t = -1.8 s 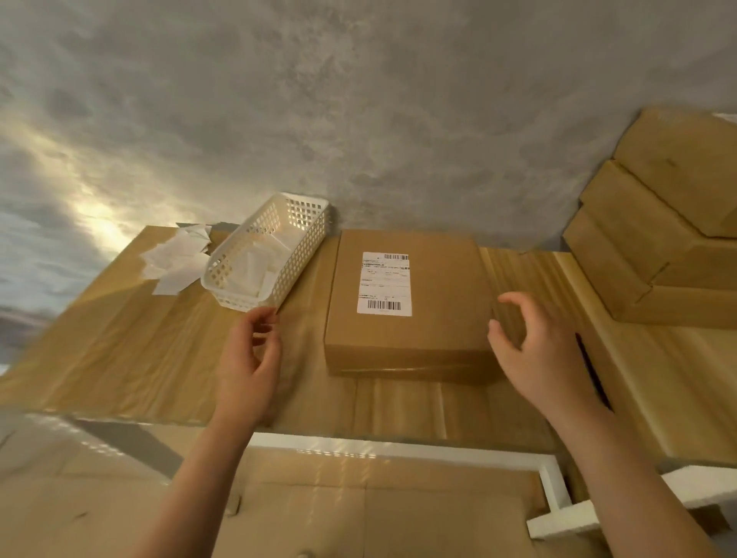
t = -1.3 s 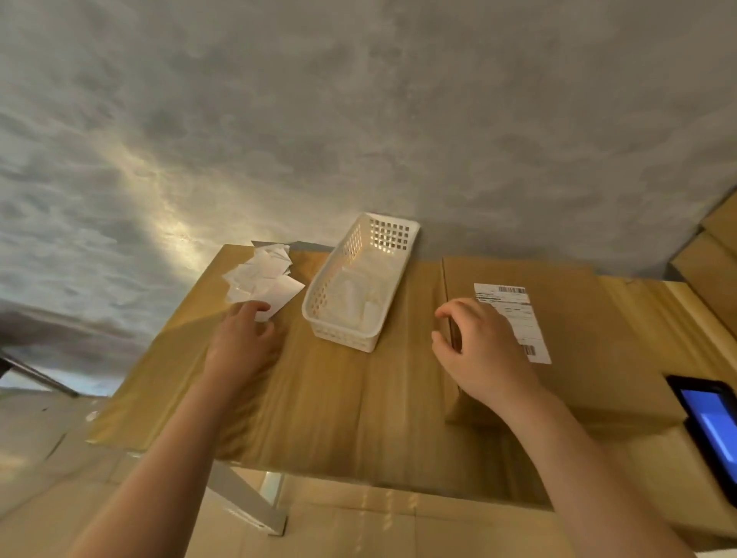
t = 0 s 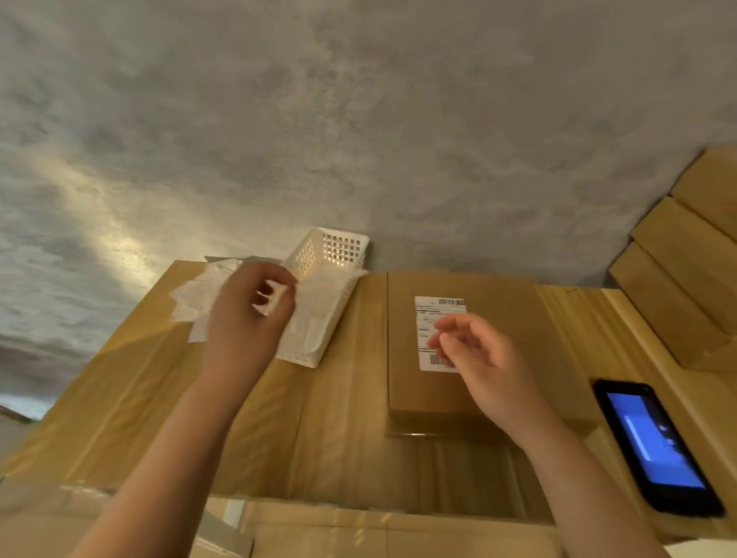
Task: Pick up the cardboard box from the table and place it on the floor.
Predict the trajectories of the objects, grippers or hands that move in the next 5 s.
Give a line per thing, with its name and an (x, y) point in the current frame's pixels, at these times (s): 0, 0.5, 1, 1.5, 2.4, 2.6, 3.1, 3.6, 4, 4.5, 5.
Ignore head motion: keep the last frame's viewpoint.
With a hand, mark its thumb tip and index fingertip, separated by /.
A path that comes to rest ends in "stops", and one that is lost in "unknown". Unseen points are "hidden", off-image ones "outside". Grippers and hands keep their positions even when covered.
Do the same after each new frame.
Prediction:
white sticker with red print: (326, 276) (502, 367) (515, 367) (508, 367) (502, 366) (502, 367) (486, 370) (477, 382) (455, 359) (438, 343) (437, 343)
left hand: (292, 288)/(297, 286) (444, 376)/(453, 351) (454, 388)/(467, 395) (450, 382)/(462, 393) (455, 381)/(459, 393) (449, 383)/(458, 396) (470, 393)/(471, 394) (474, 395)/(478, 394) (463, 386)/(469, 390) (458, 382)/(463, 380) (453, 381)/(455, 379)
right hand: (443, 335)/(432, 326) (528, 372)/(517, 351) (541, 374)/(538, 351) (534, 375)/(530, 350) (526, 373)/(520, 347) (527, 374)/(523, 350) (515, 385)/(512, 367) (487, 396)/(480, 389) (480, 384)/(475, 381) (467, 380)/(463, 376) (464, 383)/(461, 379)

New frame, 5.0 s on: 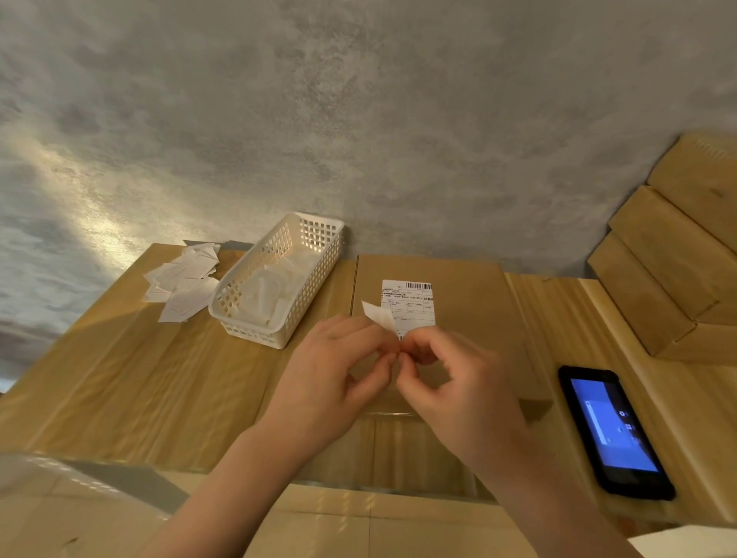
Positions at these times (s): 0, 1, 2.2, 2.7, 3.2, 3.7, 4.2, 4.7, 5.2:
white sticker with red print: (380, 318) (389, 331) (370, 332) (371, 333) (370, 321) (362, 312) (283, 288) (136, 253) (180, 268)
translucent sticker backing paper: hidden hidden hidden hidden hidden hidden (296, 307) (286, 249) (262, 281)
left hand: (393, 355)/(397, 354) (354, 331)/(367, 335) (356, 316)/(364, 319) (359, 316)/(368, 314) (376, 323)/(363, 299) (355, 323)/(356, 317) (260, 290)/(266, 292) (114, 265)/(122, 263) (159, 271)/(163, 272)
right hand: (404, 357)/(402, 354) (418, 340)/(415, 338) (425, 357)/(418, 361) (423, 357)/(417, 359) (405, 340)/(401, 342) (357, 325)/(354, 331) (312, 302)/(302, 303) (294, 233)/(292, 243) (265, 253)/(268, 234)

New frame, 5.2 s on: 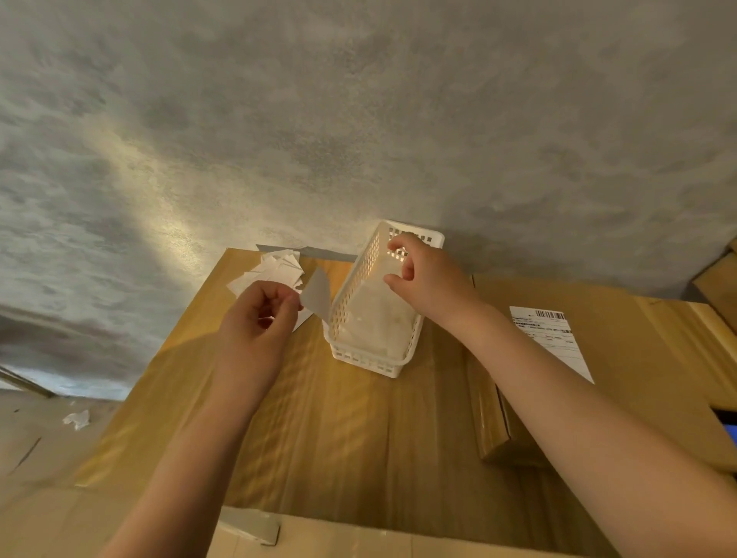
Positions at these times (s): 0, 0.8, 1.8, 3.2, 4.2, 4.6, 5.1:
cardboard box with shipping label: (599, 368) (599, 368) (599, 368) (615, 378) (321, 445) outside outside
white sticker with red print: (314, 295) (632, 354) (675, 423) (655, 422) (421, 527) (99, 461) outside
left hand: (290, 297)/(299, 300) (585, 363)/(583, 359) (646, 431)/(643, 412) (500, 361)/(500, 339) (112, 491)/(214, 436) unknown
right hand: (387, 274)/(388, 252) (659, 348)/(651, 366) (696, 405)/(698, 420) (724, 412)/(696, 389) (483, 404)/(422, 422) unknown

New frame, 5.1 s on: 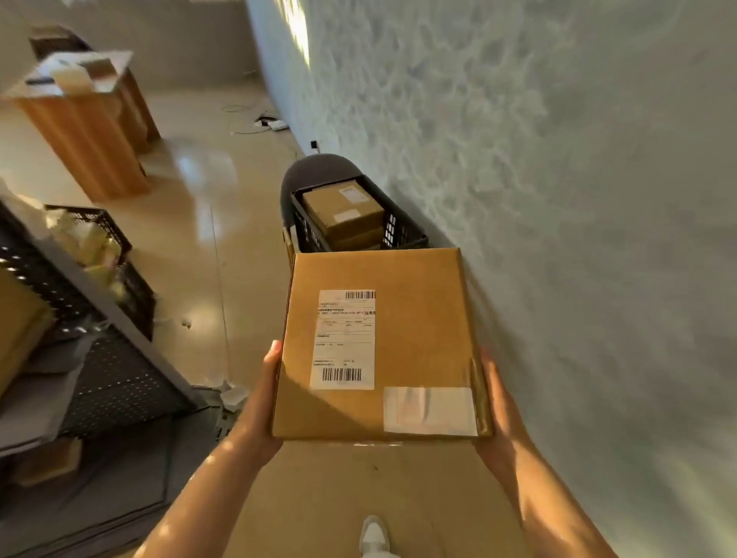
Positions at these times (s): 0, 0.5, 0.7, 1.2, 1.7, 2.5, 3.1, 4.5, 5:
cardboard box with shipping label: (474, 361) (370, 241) (369, 217) (372, 205) (364, 225) (362, 215) (366, 209) hidden hidden
white sticker with red print: (513, 418) (403, 266) (395, 225) hidden hidden hidden hidden hidden hidden

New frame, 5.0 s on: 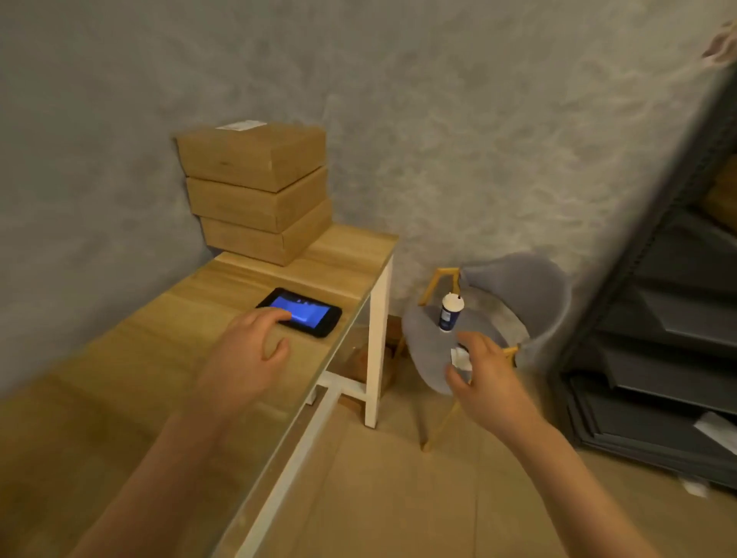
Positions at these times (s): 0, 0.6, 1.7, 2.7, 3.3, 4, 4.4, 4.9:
cardboard box with label and striped edge mark: (253, 153) (253, 153) (268, 152) (165, 354) (173, 344) (178, 340) stops
black handheld scanner with blue screen: (301, 311) (301, 311) (301, 311) (301, 311) (301, 311) (301, 311) (298, 312) (284, 282)
left hand: (285, 341)/(287, 315) (293, 224)/(282, 207) (260, 174)/(238, 164) (199, 422)/(156, 396) (187, 392)/(138, 371) (118, 409)/(85, 401) (111, 420)/(105, 398) (113, 419)/(103, 400)
right hand: (449, 367)/(456, 343) (401, 213)/(402, 197) (322, 136)/(313, 131) (213, 286)/(216, 284) (181, 271)/(174, 268) (287, 322)/(305, 304) (296, 334)/(285, 290) (283, 303)/(277, 272)

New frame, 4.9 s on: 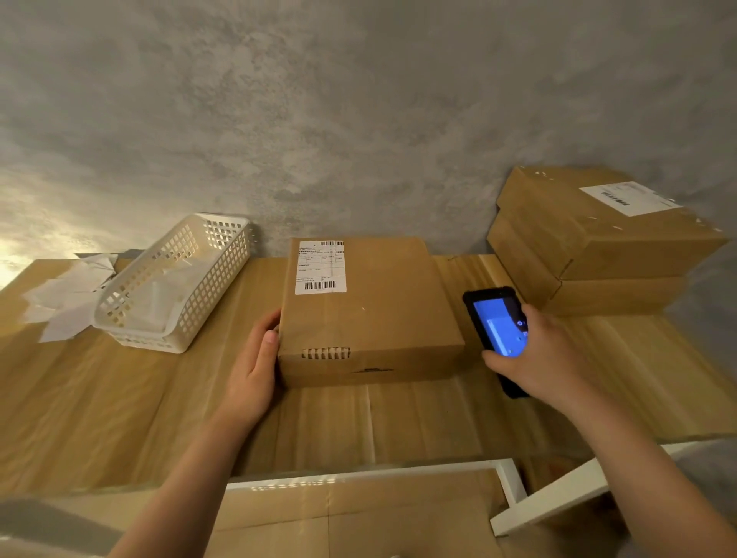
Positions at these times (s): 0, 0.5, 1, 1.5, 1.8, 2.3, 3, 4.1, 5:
black handheld scanner with blue screen: (503, 337) (406, 307) (393, 326) (396, 323) (396, 309) (392, 304) (392, 305) (499, 347) (510, 355)
left hand: (273, 329)/(288, 308) (274, 329)/(289, 307) (274, 330)/(287, 309) (273, 330)/(287, 308) (274, 330)/(289, 308) (274, 330)/(289, 307) (274, 329)/(289, 307) (274, 330)/(287, 309) (226, 328)/(234, 312)
right hand: (478, 357)/(508, 320) (380, 321)/(410, 299) (362, 337)/(401, 327) (366, 332)/(402, 323) (365, 316)/(400, 310) (360, 307)/(403, 309) (361, 306)/(404, 309) (477, 355)/(517, 336) (415, 293)/(423, 264)

